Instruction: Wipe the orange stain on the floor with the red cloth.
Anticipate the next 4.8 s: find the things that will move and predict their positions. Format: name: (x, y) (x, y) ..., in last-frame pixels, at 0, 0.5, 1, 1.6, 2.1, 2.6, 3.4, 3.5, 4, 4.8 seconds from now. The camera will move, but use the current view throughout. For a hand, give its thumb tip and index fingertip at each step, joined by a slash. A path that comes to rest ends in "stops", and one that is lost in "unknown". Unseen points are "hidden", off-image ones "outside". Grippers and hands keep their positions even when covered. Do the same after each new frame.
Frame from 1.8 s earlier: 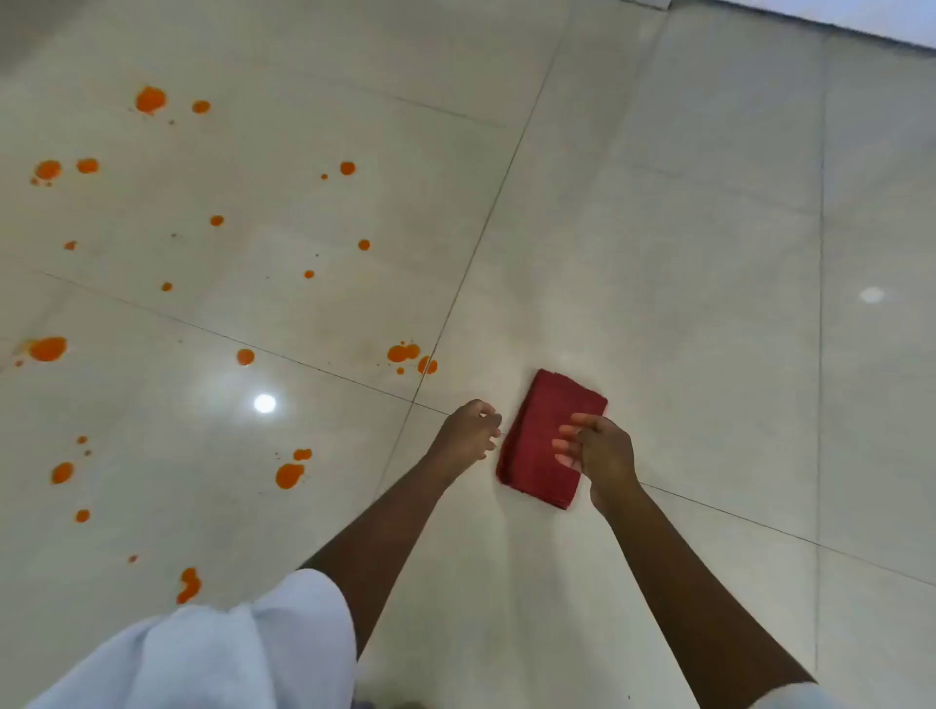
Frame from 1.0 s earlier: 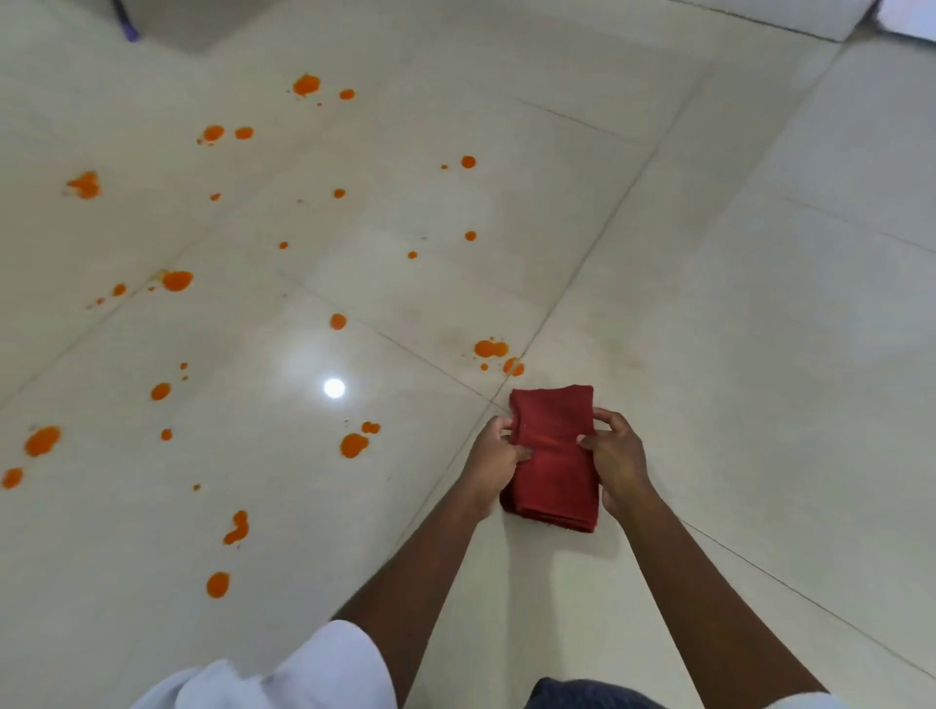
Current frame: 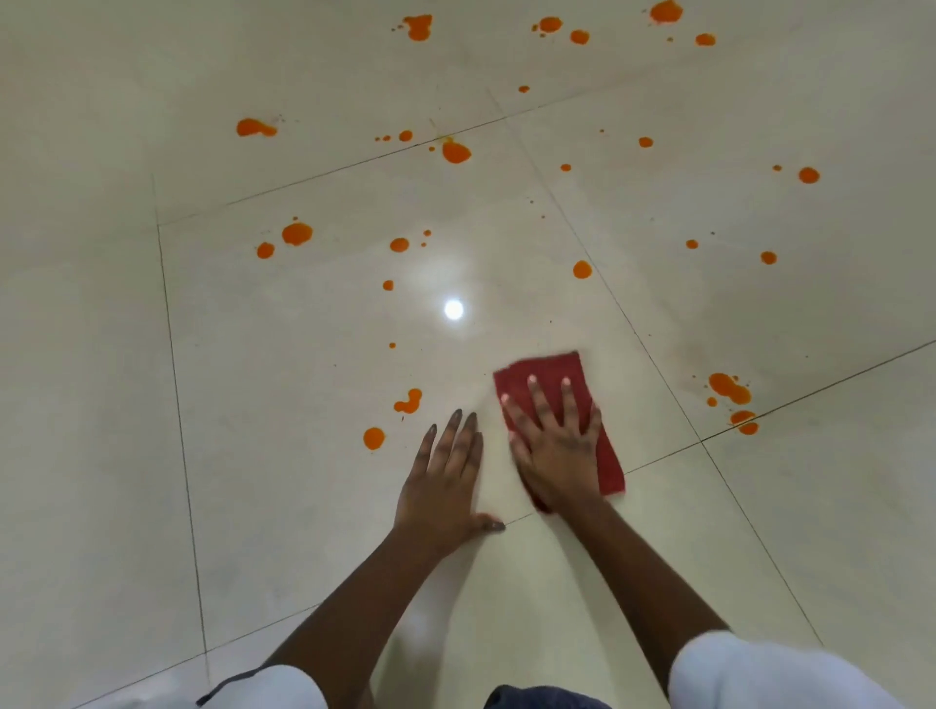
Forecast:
red cloth: (559, 430) (574, 368) (547, 404) (454, 474) (397, 428) (388, 377) (445, 387) (502, 361) (551, 414) (618, 414)
left hand: (505, 522)/(469, 435) (504, 514)/(461, 438) (485, 497)/(437, 422) (398, 505)/(320, 433) (369, 514)/(303, 422) (363, 495)/(287, 409) (395, 475)/(333, 391) (398, 474)/(343, 389) (483, 420)/(444, 350) (567, 402)/(570, 314)
right hand: (513, 438)/(510, 400) (541, 367)/(539, 328) (510, 394)/(513, 354) (406, 485)/(396, 447) (349, 445)/(328, 414) (347, 384)/(326, 356) (402, 392)/(385, 363) (465, 350)/(456, 315) (529, 386)/(532, 348) (593, 392)/(606, 360)

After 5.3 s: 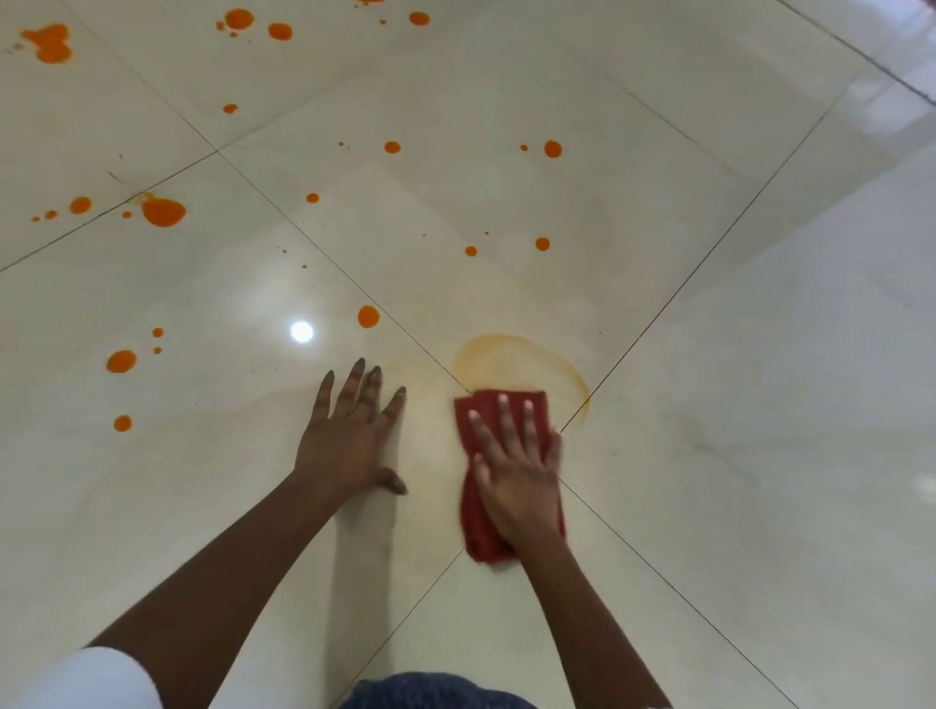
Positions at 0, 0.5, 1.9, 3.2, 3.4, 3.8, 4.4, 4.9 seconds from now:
red cloth: (509, 474) (520, 456) (390, 330) (177, 403) (210, 433) (201, 398) (149, 420) (206, 425)
left hand: (412, 478)/(401, 375) (412, 478)/(401, 376) (347, 462)/(291, 400) (118, 530)/(12, 474) (131, 528)/(23, 480) (126, 527)/(22, 478) (134, 526)/(20, 478) (107, 516)/(9, 465)
right hand: (479, 460)/(474, 416) (490, 443)/(483, 400) (354, 319)/(349, 282) (122, 411)/(93, 383) (161, 440)/(151, 402) (152, 402)/(152, 365) (87, 426)/(61, 393) (161, 428)/(145, 385)

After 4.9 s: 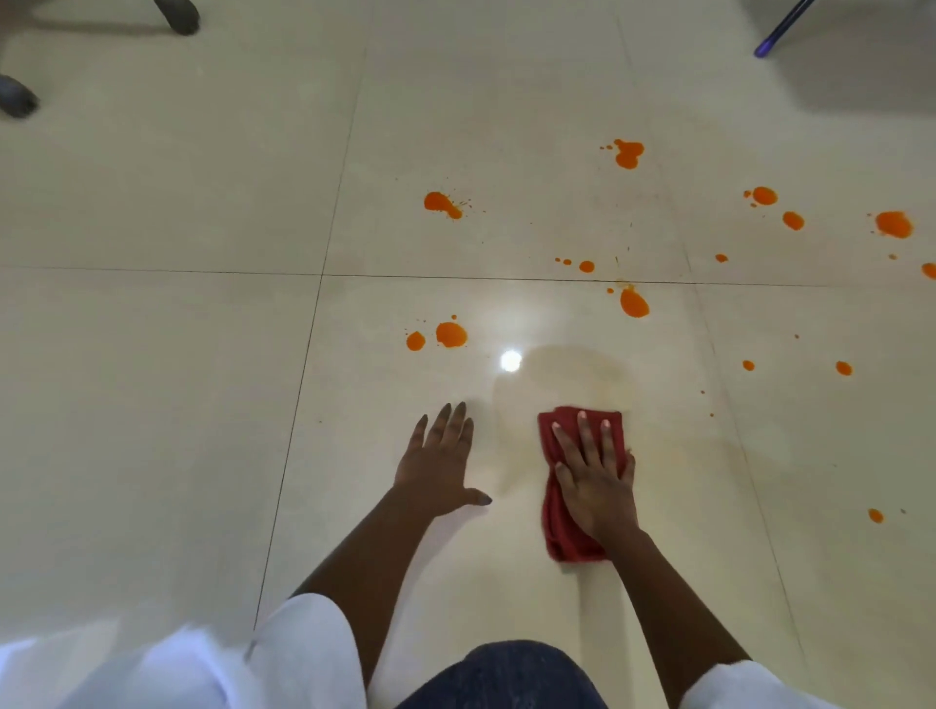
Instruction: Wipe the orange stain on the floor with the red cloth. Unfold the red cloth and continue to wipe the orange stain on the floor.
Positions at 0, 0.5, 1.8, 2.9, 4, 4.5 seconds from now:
red cloth: (584, 484) (569, 476) (488, 339) (442, 340) (473, 419) (501, 399)
left hand: (490, 490)/(466, 409) (464, 498)/(442, 428) (421, 445)/(376, 364) (380, 440)/(330, 362) (426, 440)/(386, 369) (491, 349)/(502, 364)
right hand: (557, 461)/(562, 420) (538, 454)/(556, 415) (463, 324)/(466, 293) (412, 325)/(415, 295) (445, 413)/(430, 377) (509, 368)/(495, 338)

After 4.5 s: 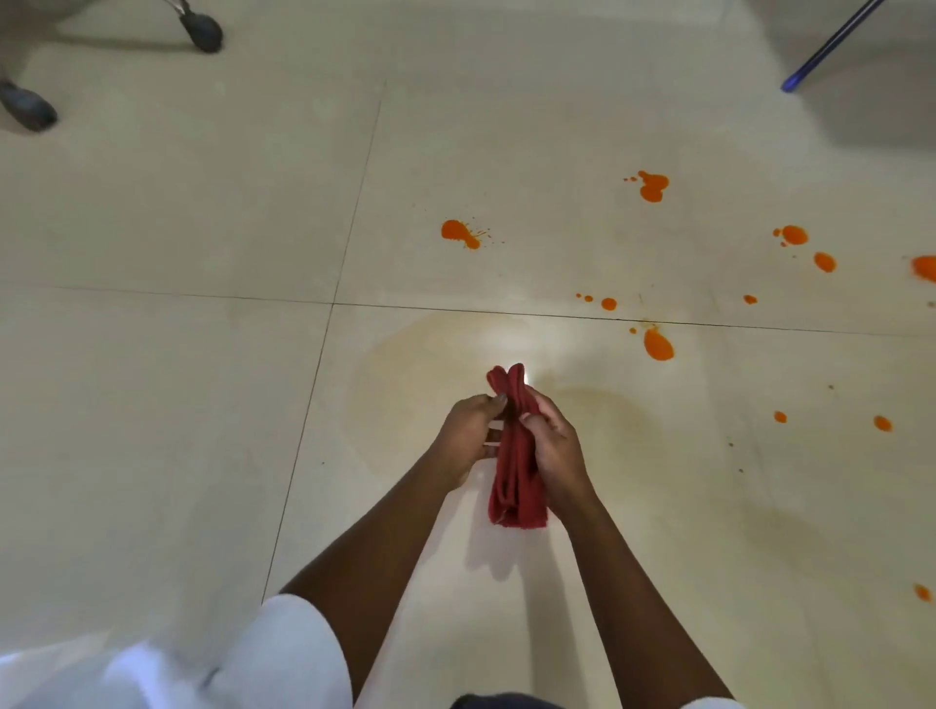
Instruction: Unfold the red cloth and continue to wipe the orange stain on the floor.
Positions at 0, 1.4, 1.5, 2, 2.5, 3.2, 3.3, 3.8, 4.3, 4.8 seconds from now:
red cloth: (516, 450) (619, 169) (613, 181) (614, 223) (609, 257) (523, 347) (526, 352) (474, 336) (448, 275) (489, 227)
left hand: (507, 396)/(518, 413) (633, 110)/(635, 119) (630, 107)/(637, 121) (594, 130)/(601, 122) (561, 233)/(584, 207) (467, 332)/(478, 328) (463, 328)/(468, 316) (412, 325)/(386, 273) (412, 300)/(390, 253) (415, 309)/(389, 250)
right hand: (525, 417)/(511, 384) (710, 98)/(643, 170) (661, 179)/(643, 187) (745, 212)/(674, 203) (666, 272)/(672, 255) (535, 340)/(548, 356) (500, 348)/(505, 337) (436, 338)/(441, 306) (414, 274)/(413, 255) (461, 217)/(467, 196)

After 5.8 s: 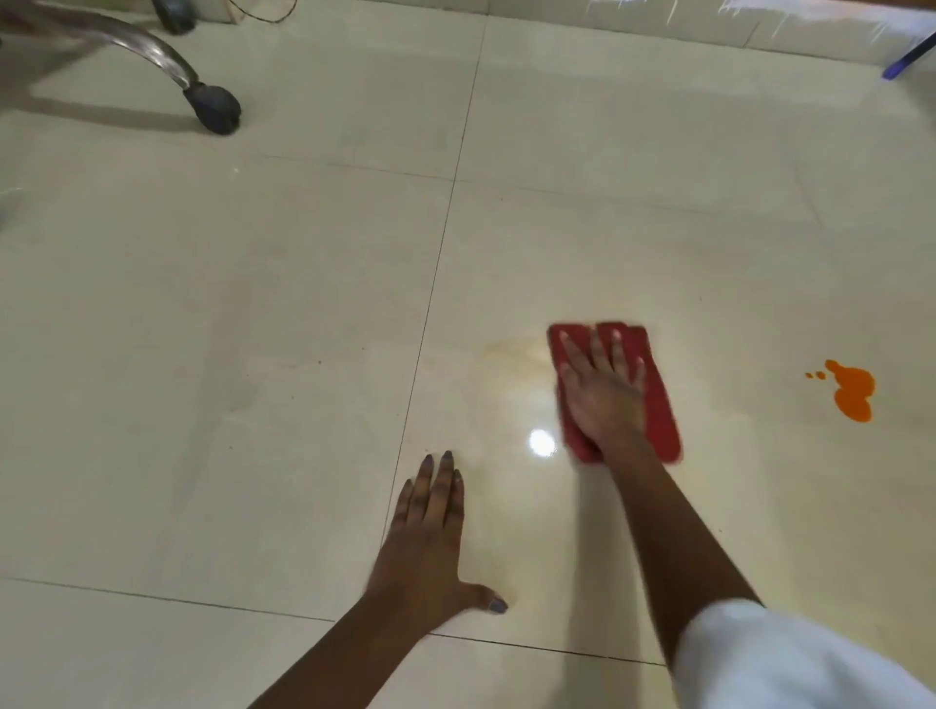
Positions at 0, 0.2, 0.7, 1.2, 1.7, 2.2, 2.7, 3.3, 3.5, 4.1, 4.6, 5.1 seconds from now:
red cloth: (614, 393) (505, 418) (521, 494) (599, 612) outside outside outside outside outside (915, 674) (845, 598) (857, 693)
left hand: (511, 592)/(451, 459) (510, 587)/(454, 455) (514, 592)/(449, 460) (543, 639)/(491, 485) outside/(619, 555) outside/(660, 578) outside/(719, 624) outside/(777, 641) outside/(756, 628) outside/(749, 561) outside/(734, 543) outside/(740, 551)
right hand: (569, 367)/(570, 331) (454, 407)/(438, 373) (471, 479)/(452, 438) (542, 596)/(524, 540) outside/(740, 641) outside/(842, 636) outside/(871, 707) outside/(890, 660) outside (866, 608)/(859, 552) (801, 549)/(792, 498) (810, 636)/(798, 573)

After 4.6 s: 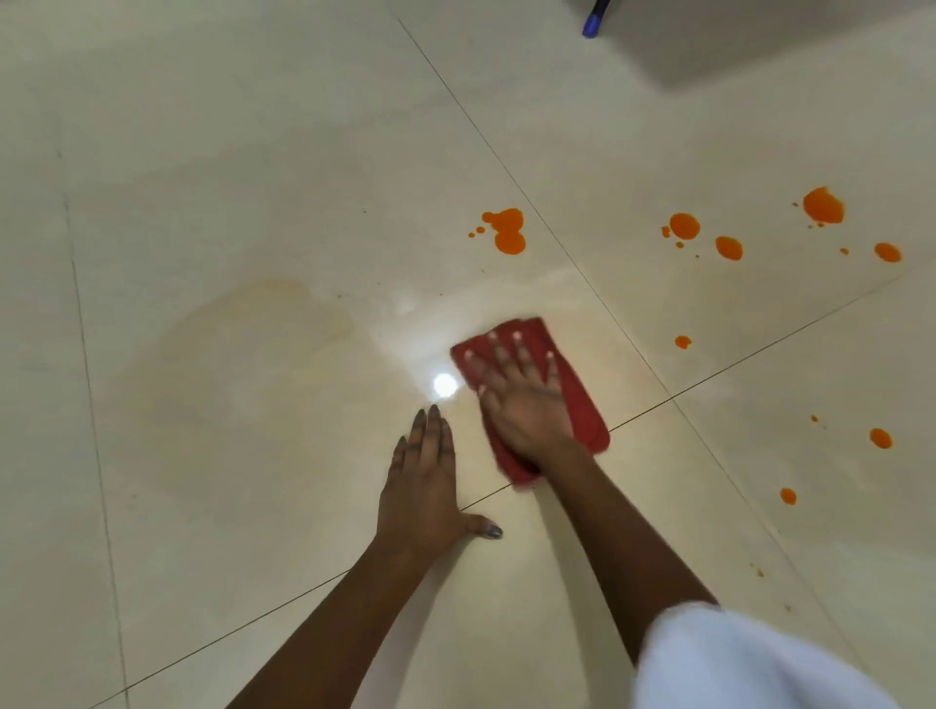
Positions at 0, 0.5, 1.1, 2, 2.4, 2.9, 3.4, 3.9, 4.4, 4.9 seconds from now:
red cloth: (528, 399) (548, 463) (759, 655) (780, 620) (894, 701) outside outside outside outside outside
left hand: (505, 523)/(439, 408) (513, 526)/(443, 411) (644, 637)/(632, 490) (645, 641)/(635, 490) (739, 668)/(712, 532) (810, 647)/(810, 529) (851, 654)/(883, 536) (855, 656)/(877, 532) (882, 643)/(897, 520) (896, 650)/(922, 523)
right hand: (484, 383)/(471, 346) (503, 445)/(488, 402) (701, 619)/(695, 561) (729, 576)/(720, 517) (846, 631)/(858, 579) outside outside outside outside outside

